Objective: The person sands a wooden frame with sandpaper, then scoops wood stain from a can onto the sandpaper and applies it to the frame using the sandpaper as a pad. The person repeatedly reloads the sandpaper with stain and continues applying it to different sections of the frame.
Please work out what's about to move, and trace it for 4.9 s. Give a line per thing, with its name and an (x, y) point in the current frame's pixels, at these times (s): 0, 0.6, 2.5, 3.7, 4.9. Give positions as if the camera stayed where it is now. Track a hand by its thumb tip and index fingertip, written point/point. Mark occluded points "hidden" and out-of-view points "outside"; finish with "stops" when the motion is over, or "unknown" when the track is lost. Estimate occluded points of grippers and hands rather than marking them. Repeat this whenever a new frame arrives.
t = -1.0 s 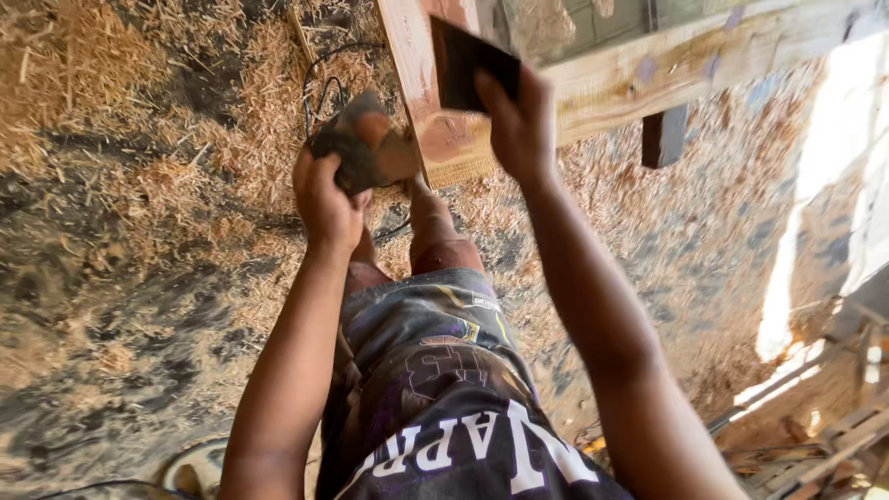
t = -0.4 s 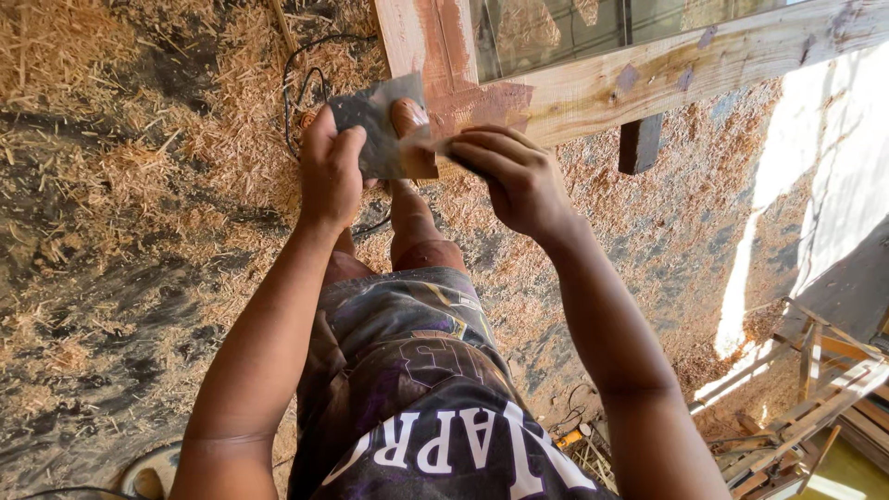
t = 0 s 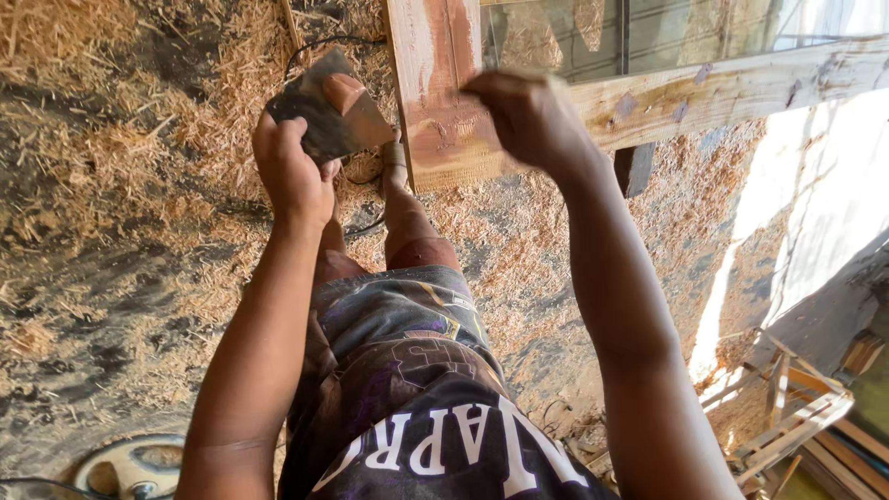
metal plate with a lump of reddish putty: (331, 110) (328, 150) (358, 170) (354, 198) (508, 205)
small dark flat scraper: (479, 90) hidden hidden (478, 143) (629, 145)
left hand: (303, 123)/(305, 110) (299, 165)/(302, 150) (333, 180)/(337, 162) (323, 202)/(329, 190) (490, 197)/(497, 195)

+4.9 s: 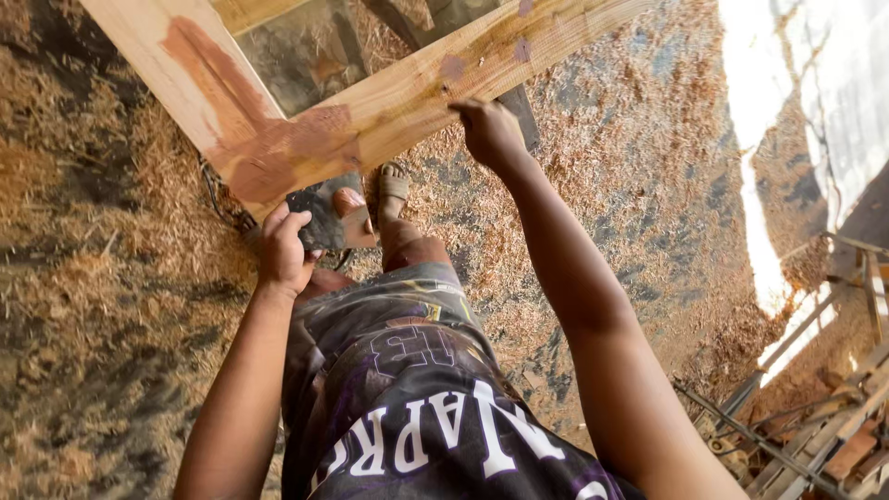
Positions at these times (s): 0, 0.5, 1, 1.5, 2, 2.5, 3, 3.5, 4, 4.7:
metal plate with a lump of reddish putty: (331, 214) (355, 226) (296, 233) (310, 198) (388, 147) (498, 80) (414, 72) (408, 95) (417, 82) (466, 61)
small dark flat scraper: (461, 108) (465, 85) (367, 173) (371, 178) (456, 124) (587, 93) (525, 42) (515, 27) (513, 78) (536, 43)
left hand: (305, 213)/(312, 208) (330, 236)/(334, 223) (268, 248)/(272, 232) (279, 206)/(288, 193) (360, 144)/(371, 136) (474, 71)/(484, 73) (388, 75)/(393, 71) (382, 97)/(387, 92) (387, 73)/(394, 68) (441, 47)/(446, 46)
right hand: (457, 112)/(445, 107) (475, 103)/(465, 87) (386, 187)/(353, 168) (398, 170)/(381, 157) (460, 125)/(447, 112) (588, 88)/(568, 77) (533, 42)/(514, 39) (527, 41)/(508, 36) (522, 79)/(512, 65) (539, 62)/(531, 43)

